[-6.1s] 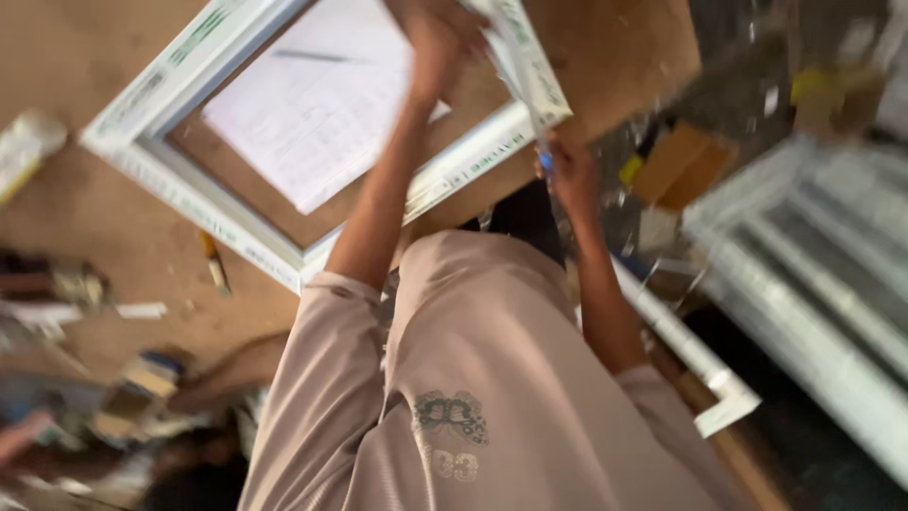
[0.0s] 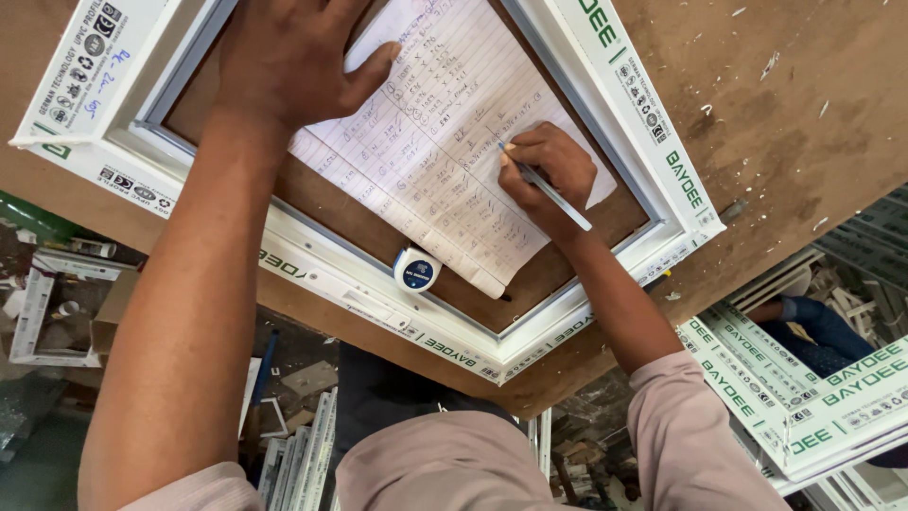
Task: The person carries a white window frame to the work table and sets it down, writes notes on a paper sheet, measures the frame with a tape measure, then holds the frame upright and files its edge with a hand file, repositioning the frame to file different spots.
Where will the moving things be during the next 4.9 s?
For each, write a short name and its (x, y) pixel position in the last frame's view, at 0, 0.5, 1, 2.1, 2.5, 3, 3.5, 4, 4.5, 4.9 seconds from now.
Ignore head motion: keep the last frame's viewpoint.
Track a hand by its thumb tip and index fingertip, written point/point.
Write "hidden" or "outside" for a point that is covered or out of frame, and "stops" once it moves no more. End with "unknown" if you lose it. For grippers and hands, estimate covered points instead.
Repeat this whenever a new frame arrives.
white window frame: (390, 135) (390, 135) (390, 135) (390, 135) (390, 135) (390, 135) (390, 135) (390, 135) (442, 133) (440, 166)
ballpoint pen: (546, 187) (543, 186) (544, 184) (501, 200) (566, 248) stops
left hand: (381, 53)/outside (378, 49)/outside (377, 55)/outside (364, 29)/outside (382, 16)/outside (358, 196)/(338, 138) (411, 207)/(389, 176) (429, 269)/(426, 240) (253, 157)/(254, 128) (213, 133)/(245, 111)
right hand: (504, 155)/(514, 157) (502, 154)/(512, 155) (503, 151)/(515, 154) (483, 217)/(508, 230) outside unknown

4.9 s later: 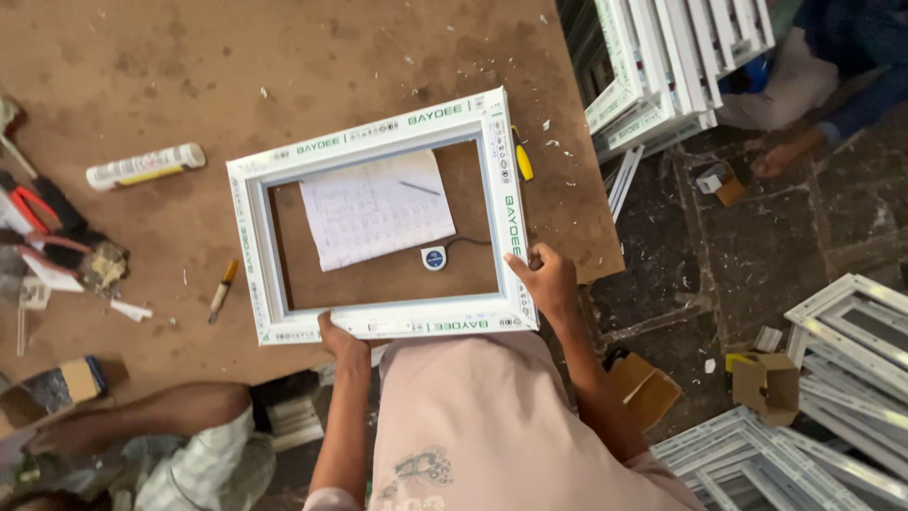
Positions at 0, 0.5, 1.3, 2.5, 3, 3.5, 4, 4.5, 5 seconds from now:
white window frame: (380, 224) (406, 219) (281, 215) (324, 236) (309, 238) (293, 292) (282, 290) (270, 277) (166, 183)
hand file with yellow and black handle: (519, 148) (519, 148) (519, 148) (495, 132) (522, 179) (517, 265) (512, 243) (488, 263) (470, 259)
left hand: (321, 304)/(330, 293) (326, 309)/(343, 297) (387, 349)/(405, 333) (364, 310)/(312, 238) (230, 223)/(101, 202) (154, 277)/(82, 276) (308, 367)/(260, 342) (279, 358)/(245, 303) (179, 240)/(99, 191)
right hand: (507, 257)/(530, 267) (506, 273)/(526, 293) (447, 316)/(471, 309) (487, 160)/(508, 125) (520, 192)/(522, 201) (513, 284)/(522, 298) (516, 264)/(532, 282) (496, 277)/(507, 293) (491, 274)/(487, 277)

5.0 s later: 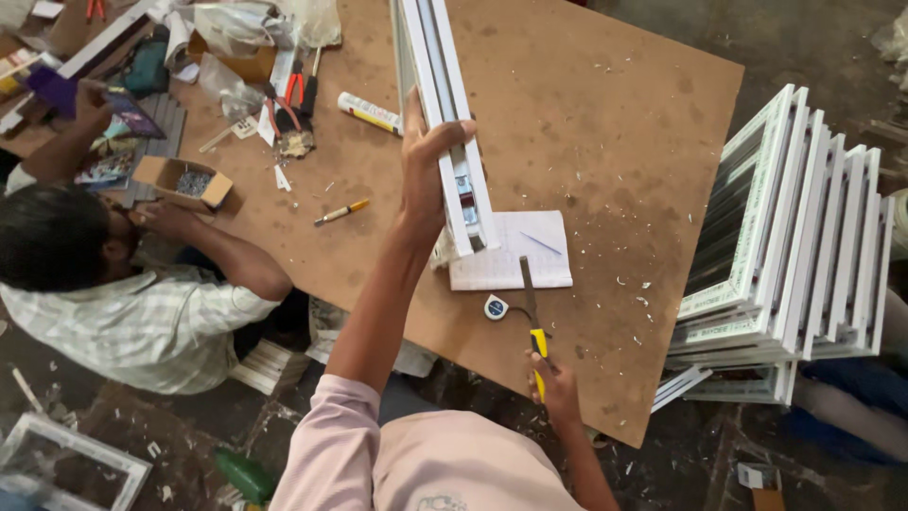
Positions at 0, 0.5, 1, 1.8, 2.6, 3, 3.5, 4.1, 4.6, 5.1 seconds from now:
white window frame: (440, 121) (428, 137) (433, 122) (426, 127) (426, 148) (429, 149) (431, 150) (426, 162) (433, 161) (428, 131)
hand file with yellow and black handle: (535, 326) (526, 377) (484, 295) (467, 307) (473, 317) (534, 289) (521, 252) (519, 332) (537, 360) (523, 363)
left hand: (463, 131)/(444, 89) (443, 123)/(432, 73) (448, 106)/(435, 65) (444, 118)/(422, 65) (448, 140)/(414, 77) (455, 145)/(425, 82) (457, 143)/(426, 76) (447, 165)/(434, 137) (461, 184)/(437, 128) (453, 141)/(434, 100)
right hand: (537, 356)/(529, 359) (498, 411)/(504, 385) (439, 284)/(454, 282) (435, 298)/(453, 298) (450, 304)/(463, 296) (471, 256)/(498, 258) (462, 248)/(491, 232) (496, 361)/(507, 331) (522, 393)/(523, 365) (513, 412)/(510, 371)

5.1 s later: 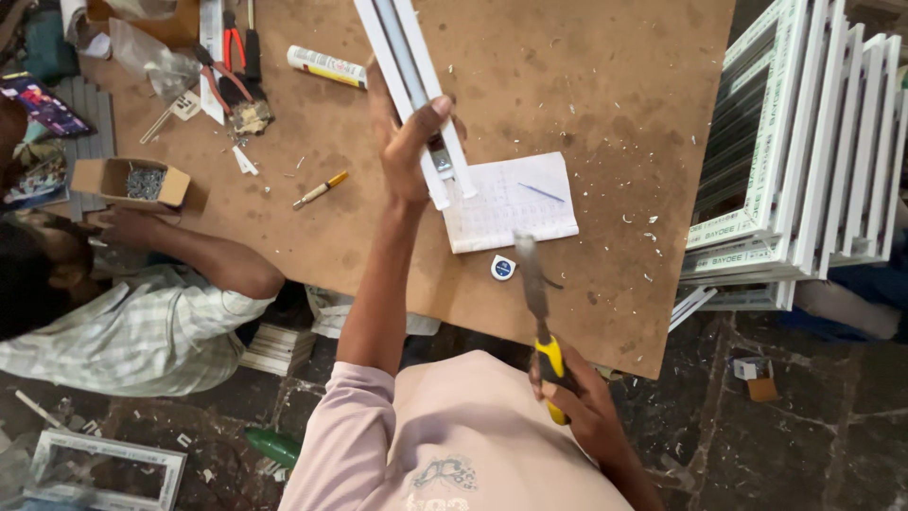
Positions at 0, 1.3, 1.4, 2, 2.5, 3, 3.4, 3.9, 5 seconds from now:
white window frame: (411, 97) (417, 164) (420, 166) (416, 174) (430, 170) (425, 150) (425, 123) (427, 142) (420, 164)
hand file with yellow and black handle: (542, 326) (516, 354) (515, 357) (519, 371) (505, 376) (501, 369) (499, 354) (528, 373) (526, 367)
left hand: (445, 107)/(412, 54) (435, 177)/(422, 137) (437, 182)/(423, 139) (431, 186)/(454, 191) (427, 175)/(460, 181) (422, 172)/(461, 180) (433, 173)/(465, 169) (440, 159)/(456, 129) (426, 170)/(450, 143)
right hand: (545, 389)/(535, 346) (542, 389)/(530, 357) (541, 388)/(529, 357) (544, 404)/(536, 370) (526, 416)/(514, 382) (521, 409)/(510, 375) (525, 392)/(511, 363) (552, 405)/(532, 373) (558, 398)/(539, 368)

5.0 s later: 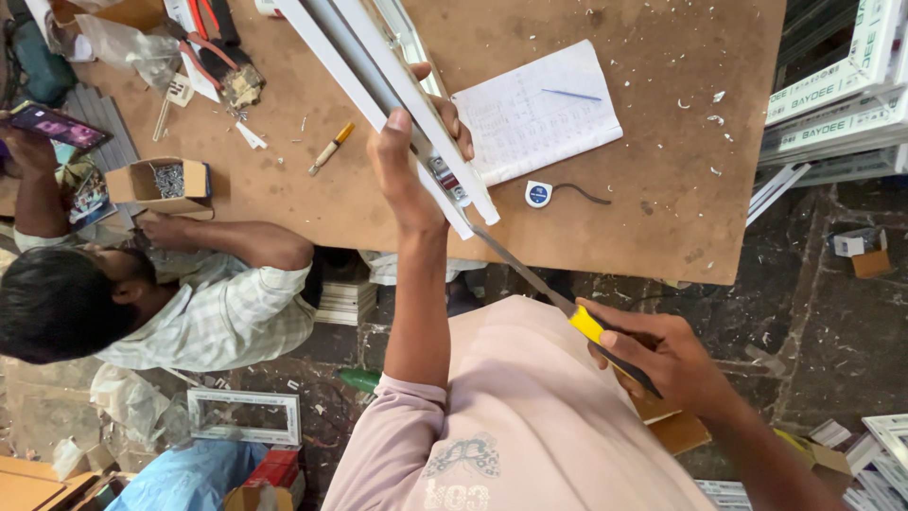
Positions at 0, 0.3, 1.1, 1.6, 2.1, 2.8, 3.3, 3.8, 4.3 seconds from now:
white window frame: (390, 106) (387, 115) (378, 99) (357, 79) (313, 35) (303, 110) (319, 126) (313, 127) (305, 111)
hand file with yellow and black handle: (569, 308) (565, 315) (536, 327) (516, 298) (499, 290) (522, 303) (523, 303) (521, 301) (516, 297)
left hand: (394, 116)/(425, 67) (387, 120)/(420, 74) (385, 125)/(413, 75) (359, 103)/(393, 52) (327, 92)/(368, 47) (289, 137)/(333, 78) (313, 152)/(355, 92) (308, 156)/(348, 94) (313, 148)/(351, 91)
right hand: (608, 339)/(585, 306) (601, 345)/(580, 312) (565, 362)/(547, 329) (545, 330)/(526, 297) (535, 320)/(511, 293) (553, 326)/(533, 307) (559, 327)/(537, 308) (556, 326)/(536, 311) (543, 323)/(525, 301)

